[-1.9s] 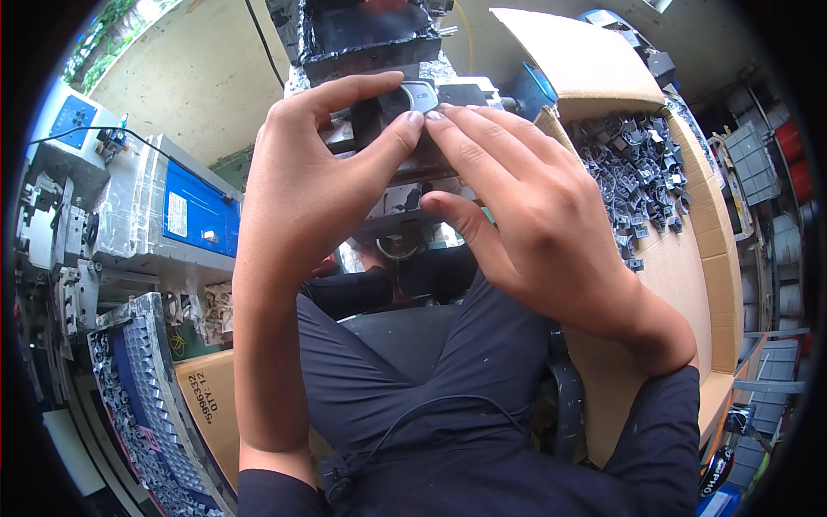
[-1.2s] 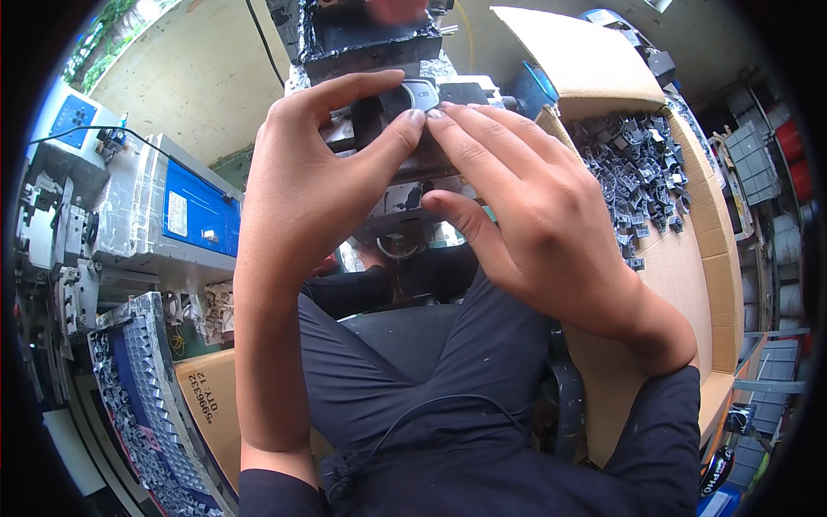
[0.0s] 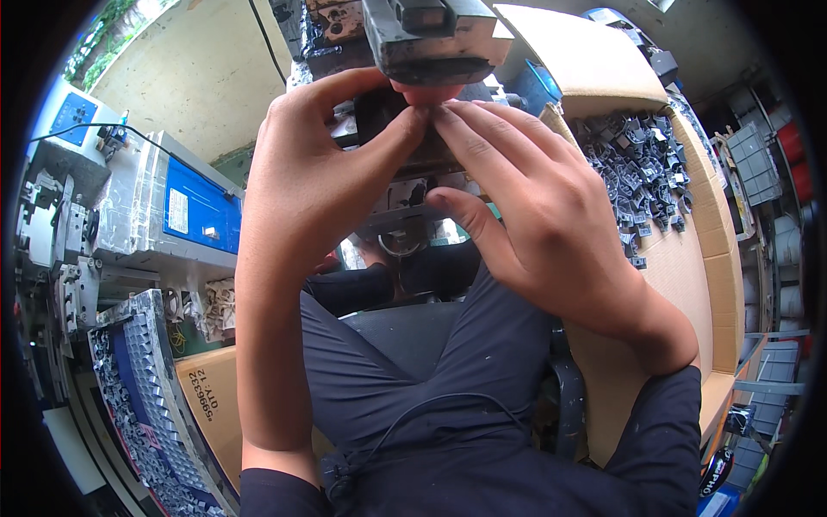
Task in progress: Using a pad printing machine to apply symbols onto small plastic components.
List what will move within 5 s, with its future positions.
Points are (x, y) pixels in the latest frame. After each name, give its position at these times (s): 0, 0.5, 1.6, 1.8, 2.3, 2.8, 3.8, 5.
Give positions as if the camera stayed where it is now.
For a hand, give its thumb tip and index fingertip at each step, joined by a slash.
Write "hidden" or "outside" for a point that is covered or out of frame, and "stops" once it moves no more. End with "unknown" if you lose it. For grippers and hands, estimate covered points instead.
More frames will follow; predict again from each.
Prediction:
grey plastic button with lock symbol: (427, 92) (425, 90) (421, 342) (412, 366) (420, 373) (413, 364) (410, 364) (173, 448)
left hand: (417, 114)/(395, 83) (418, 117)/(384, 80) (393, 364)/(424, 302) (379, 391)/(420, 330) (397, 387)/(422, 343) (398, 392)/(409, 332) (411, 407)/(374, 337) (173, 452)/(169, 446)
right hand: (449, 197)/(447, 111) (449, 197)/(446, 113) (441, 347)/(454, 316) (438, 372)/(444, 339) (435, 391)/(447, 343) (431, 377)/(437, 335) (427, 367)/(415, 330) (458, 292)/(431, 282)

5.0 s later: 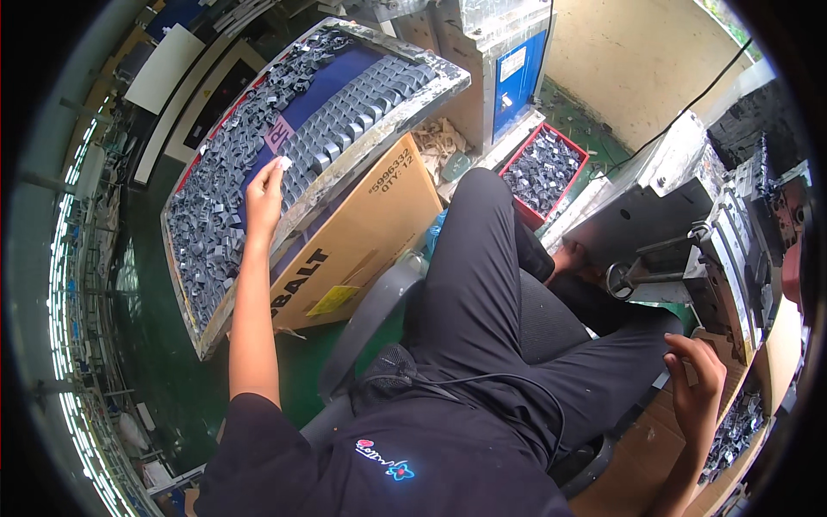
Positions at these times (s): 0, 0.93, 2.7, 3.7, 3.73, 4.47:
grey plastic button with lock symbol: (283, 163) (296, 178) hidden hidden hidden hidden
green steel flask with handle: (412, 269) (412, 269) hidden (422, 259) (414, 258) (422, 254)
left hand: (280, 165)/(280, 157) (308, 184)/(300, 163) (590, 276)/(607, 273) (400, 260)/(403, 250) (402, 260)/(404, 250) (426, 246)/(424, 251)
right hand: (668, 359)/(673, 339) (668, 359)/(672, 335) (729, 366)/(744, 362) (705, 320)/(746, 279) (699, 309)/(743, 262) (669, 309)/(723, 252)

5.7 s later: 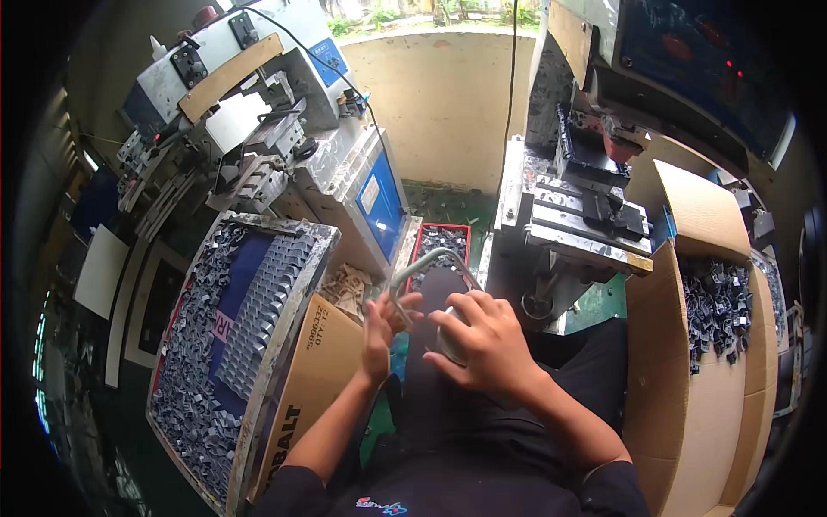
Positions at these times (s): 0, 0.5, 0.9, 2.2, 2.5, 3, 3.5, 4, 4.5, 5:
green steel flask with handle: (437, 339) (447, 353) (463, 357) (525, 390) (525, 385) (520, 383) (522, 403) (519, 399) (497, 381) (475, 379)
round green flask lid: (451, 333) (458, 342) (488, 341) (658, 401) (627, 454) (602, 466) (570, 506) (569, 502) (673, 309) (671, 303)
light green drinking straw: hidden hidden hidden (544, 409) (527, 408) (563, 412) (520, 478) (513, 484) (502, 446) (481, 441)
left hand: (368, 301)/(401, 282) (476, 360)/(468, 316) (487, 383)/(465, 322) (515, 379)/(513, 332) (515, 384)/(518, 335) (521, 404)/(511, 327) (519, 395)/(510, 346) (525, 394)/(507, 356) (502, 365)/(469, 315) (473, 360)/(439, 297)
right hand: (434, 357)/(438, 320) (439, 363)/(433, 332) (465, 458)/(461, 396) (712, 406)/(624, 352) (673, 495)/(578, 423) (632, 509)/(564, 425) outside/(525, 493) outside/(543, 504) (709, 313)/(675, 267) (703, 303)/(675, 277)

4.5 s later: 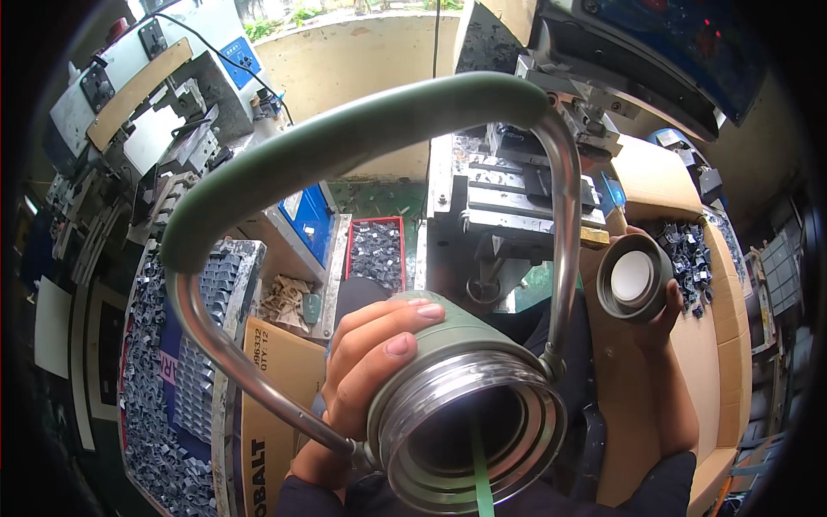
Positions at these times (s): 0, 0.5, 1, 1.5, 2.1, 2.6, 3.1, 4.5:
green steel flask with handle: (459, 401) (433, 403) (429, 412) (425, 421) (441, 430) (421, 436) (421, 440) (424, 443)
light green drinking straw: (481, 472) (455, 469) (449, 472) (444, 485) (454, 498) (436, 502) stops
left hand: (460, 377)/(410, 336) (426, 377)/(371, 318) (423, 373)/(358, 319) (417, 392)/(348, 328) (432, 394)/(358, 336) (420, 394)/(344, 342) (418, 396)/(347, 348) (424, 401)/(355, 352)
right hand: (676, 278)/(630, 234) (665, 268)/(630, 244) (661, 264)/(629, 252) (663, 264)/(626, 240) (662, 285)/(656, 259) (661, 264)/(628, 243) (659, 268)/(626, 235) (659, 271)/(628, 234)

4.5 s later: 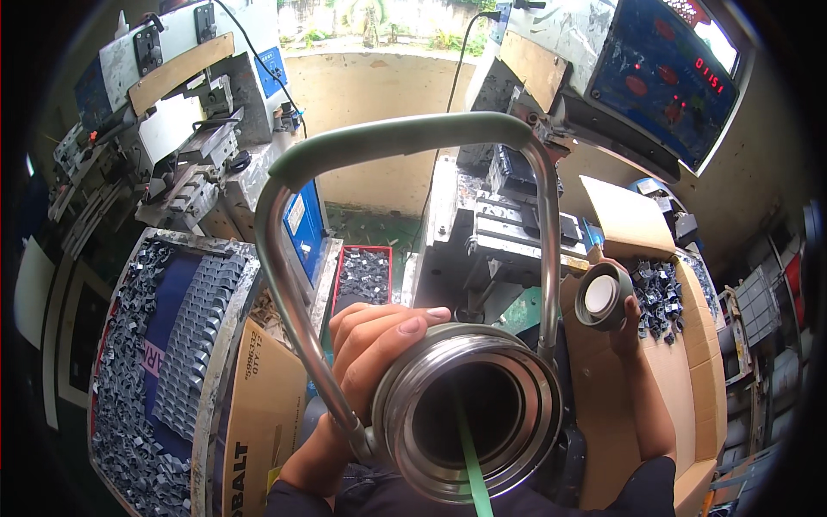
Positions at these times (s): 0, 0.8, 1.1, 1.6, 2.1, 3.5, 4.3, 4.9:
left hand: (453, 376)/(417, 317) (447, 376)/(406, 316) (445, 376)/(402, 313) (445, 375)/(397, 312) (444, 380)/(397, 320) (437, 380)/(393, 327) (444, 386)/(406, 333) (444, 386)/(406, 335)

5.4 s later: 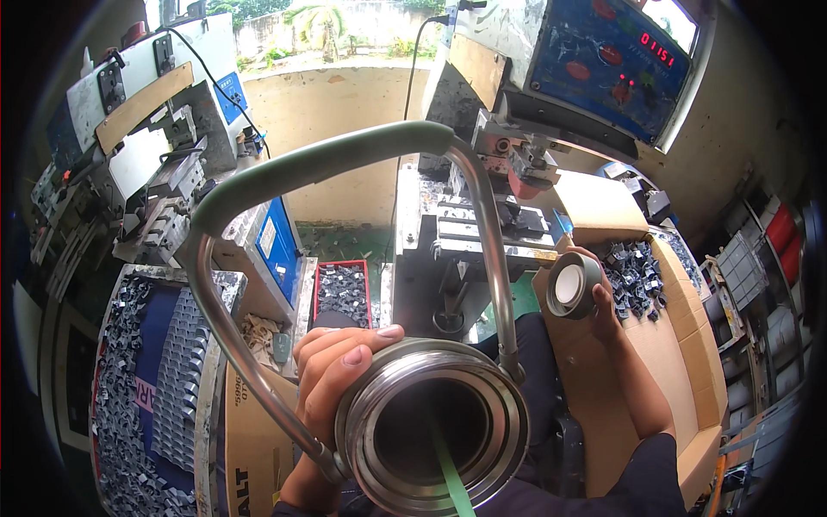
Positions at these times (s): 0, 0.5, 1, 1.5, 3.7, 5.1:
green steel flask with handle: (429, 420) (390, 427) (396, 431) (399, 424) stops
light green drinking straw: (450, 473) (420, 476) (424, 481) (425, 476) (423, 472) (415, 483)
left hand: (409, 388)/(358, 344) (386, 395)/(316, 359) (391, 391)/(306, 359) (387, 387)/(314, 350) (385, 391)/(314, 350) (398, 407)/(328, 357)

